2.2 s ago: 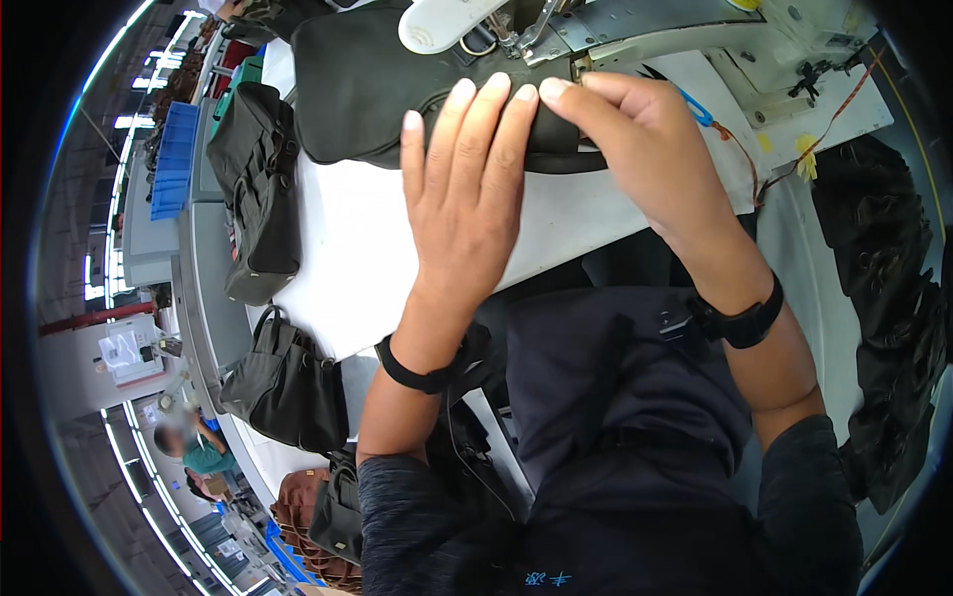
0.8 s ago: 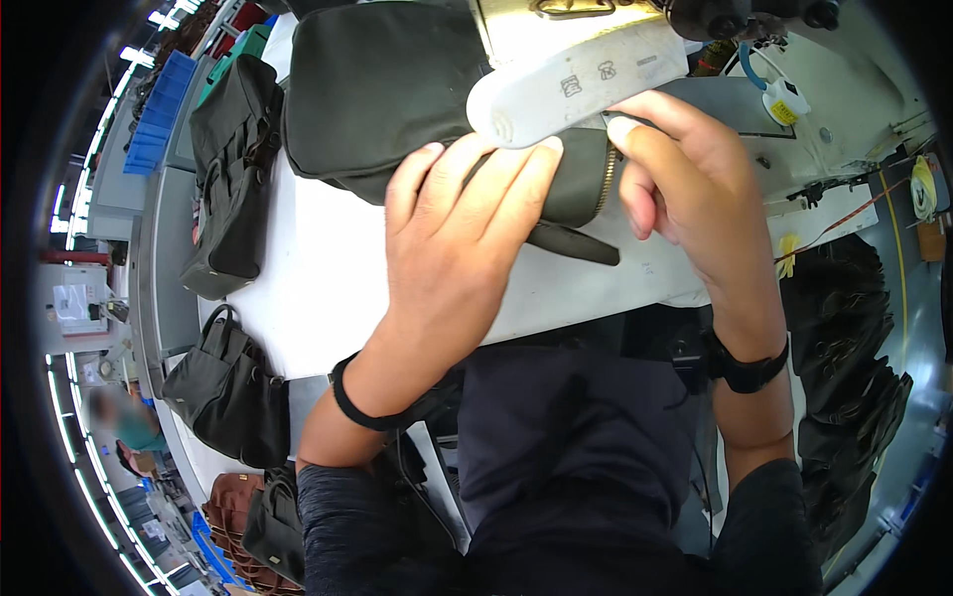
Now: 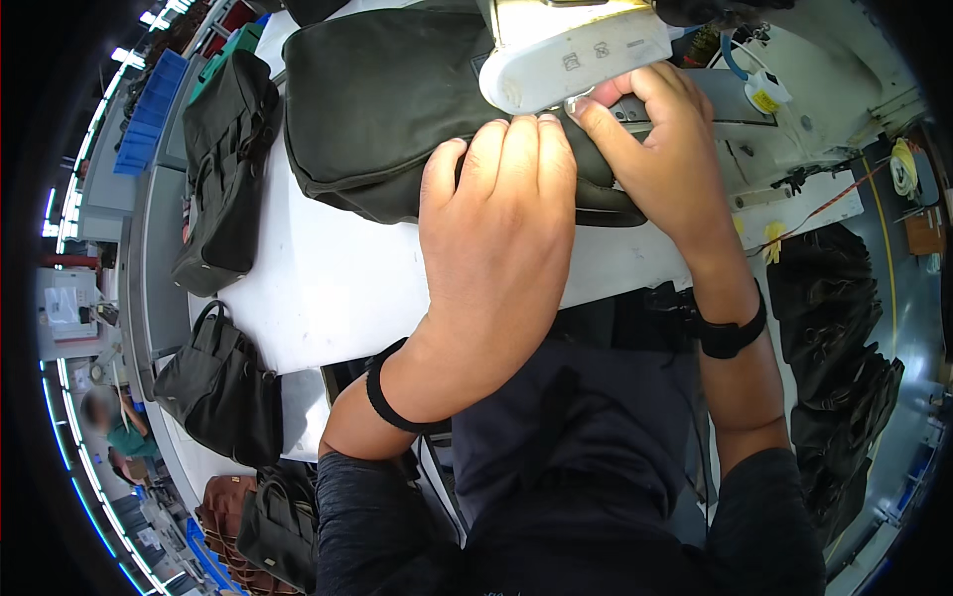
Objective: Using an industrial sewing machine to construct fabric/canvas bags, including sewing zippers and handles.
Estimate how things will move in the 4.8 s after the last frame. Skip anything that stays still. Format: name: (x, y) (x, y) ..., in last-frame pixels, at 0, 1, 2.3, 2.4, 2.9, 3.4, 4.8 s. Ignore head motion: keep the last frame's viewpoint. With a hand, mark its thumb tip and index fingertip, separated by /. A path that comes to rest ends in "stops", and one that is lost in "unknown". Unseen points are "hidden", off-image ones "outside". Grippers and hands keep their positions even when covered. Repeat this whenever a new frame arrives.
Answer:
olive green canvas zipper bag: (424, 112) (429, 114) (481, 102) (482, 102) (484, 102) (504, 102) (497, 96)
left hand: (526, 181)/(550, 124) (513, 182)/(547, 124) (507, 132)/(517, 113) (505, 132)/(515, 113) (521, 166)/(538, 146) (520, 155)/(531, 134) (521, 133)/(521, 118)
right hand: (580, 108)/(608, 108) (579, 104)/(601, 102) (585, 76)/(603, 71) (578, 91)/(601, 88) (575, 171)/(550, 158) (551, 158)/(528, 166) (545, 151)/(534, 180)

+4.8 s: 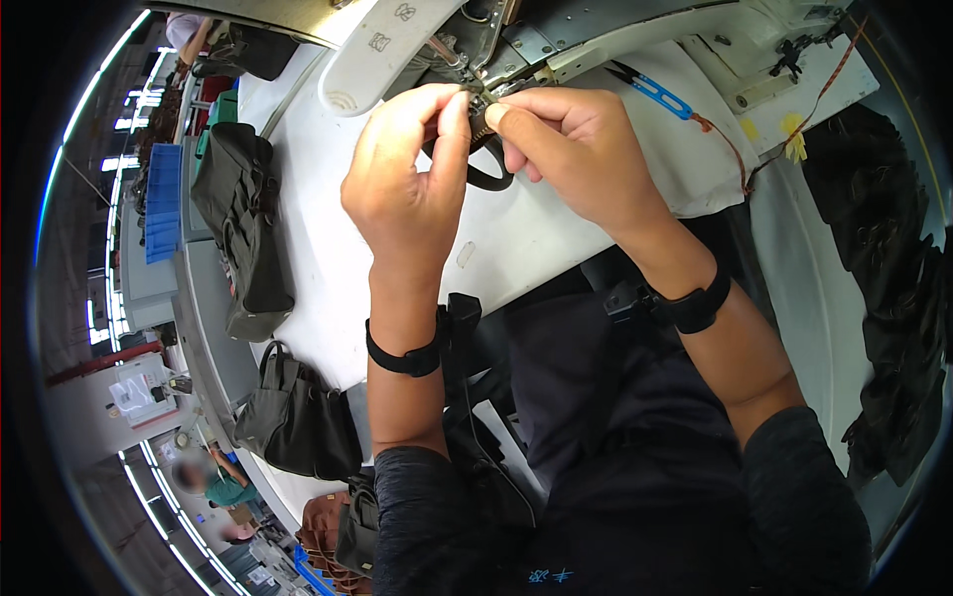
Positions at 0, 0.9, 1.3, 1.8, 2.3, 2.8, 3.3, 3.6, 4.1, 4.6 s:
olive green canvas zipper bag: (424, 82) (427, 92) (430, 96) (398, 95) (384, 77) (359, 62) (354, 59) (348, 58) (430, 106) (335, 153)
left hand: (464, 106)/(454, 93) (462, 144)/(482, 101) (477, 151)/(483, 102) (473, 126)/(473, 109) (469, 113)/(470, 97) (459, 99)/(463, 88) (459, 101)/(462, 88) (462, 101)/(461, 85) (423, 107)/(430, 51) (432, 190)/(407, 120)
right hand: (494, 113)/(497, 145) (503, 121)/(508, 157) (513, 108)/(503, 147) (501, 103)/(495, 128) (496, 90)/(483, 116) (531, 37)/(529, 65) (532, 32)/(514, 53) (529, 33)/(508, 52) (479, 35)/(502, 69) (488, 52)/(487, 60)

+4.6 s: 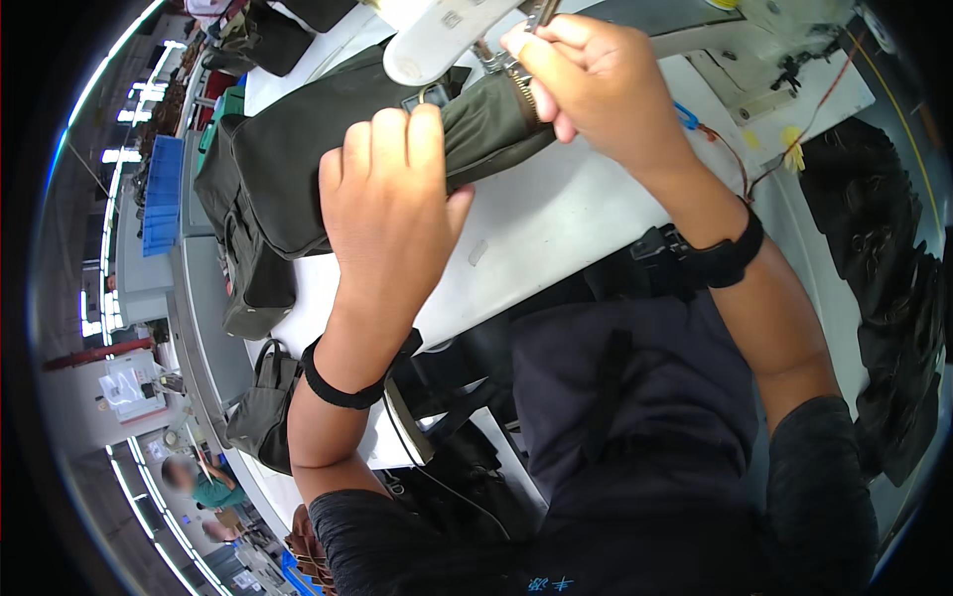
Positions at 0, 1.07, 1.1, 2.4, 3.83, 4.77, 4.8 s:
olive green canvas zipper bag: (357, 142) (494, 270) (498, 269) (494, 254) (511, 283) (497, 265) (496, 264)
left hand: (450, 186)/(433, 114) (447, 121)/(440, 107) (459, 111)/(450, 98) (493, 112)/(481, 81) (433, 152)/(409, 109) (585, 293)/(598, 293) (586, 291)/(600, 290)
right hand: (518, 54)/(513, 63) (557, 110)/(528, 146) (555, 110)/(526, 142) (540, 137)/(518, 136) (620, 264)/(627, 268) (615, 257)/(611, 297) (618, 257)/(614, 298)

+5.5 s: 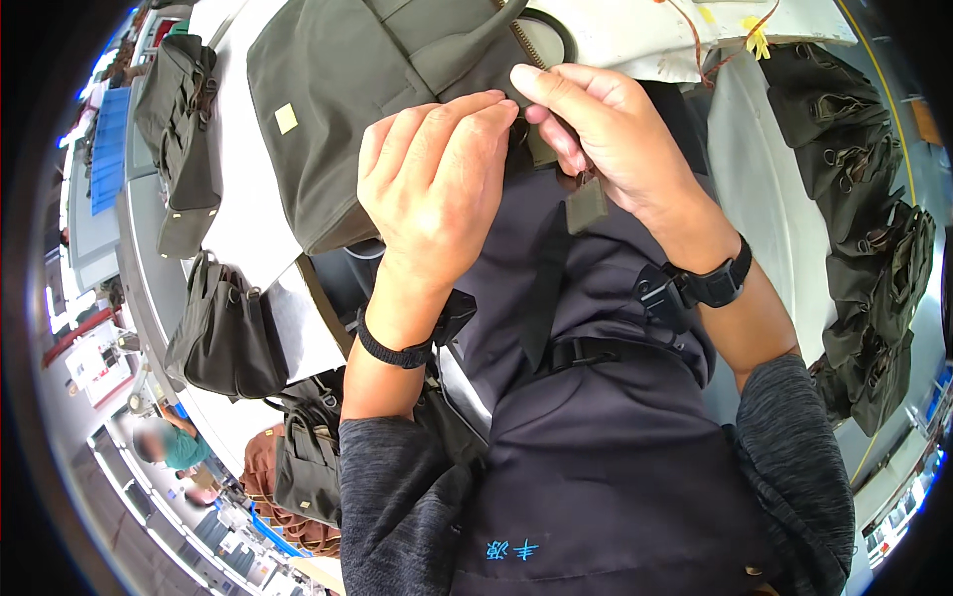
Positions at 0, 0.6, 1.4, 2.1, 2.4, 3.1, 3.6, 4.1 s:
olive green canvas zipper bag: (380, 82) (396, 71) (386, 70) (427, 98) (400, 68) (371, 7) (377, 1) outside
left hand: (497, 117)/(504, 109) (492, 113)/(499, 110) (505, 117)/(513, 105) (407, 21)/outside (346, 46)/(333, 0) (482, 45)/outside (490, 53)/outside outside
right hand: (520, 78)/(532, 121) (529, 66)/(537, 117) (516, 74)/(518, 117) (513, 77)/(516, 119) (506, 74)/(518, 134) (542, 76)/(561, 137) (543, 81)/(553, 151) (499, 25)/(508, 81)

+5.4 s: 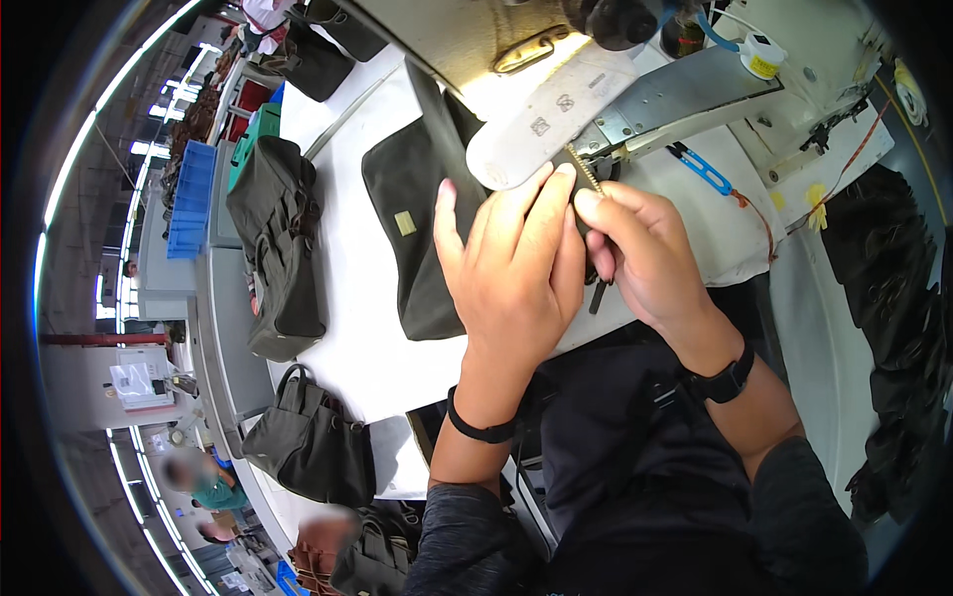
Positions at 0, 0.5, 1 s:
left hand: (559, 214)/(569, 173) (563, 192)/(554, 170) (568, 206)/(562, 172)
right hand: (584, 198)/(590, 239) (588, 153)/(590, 195) (591, 175)/(582, 189)

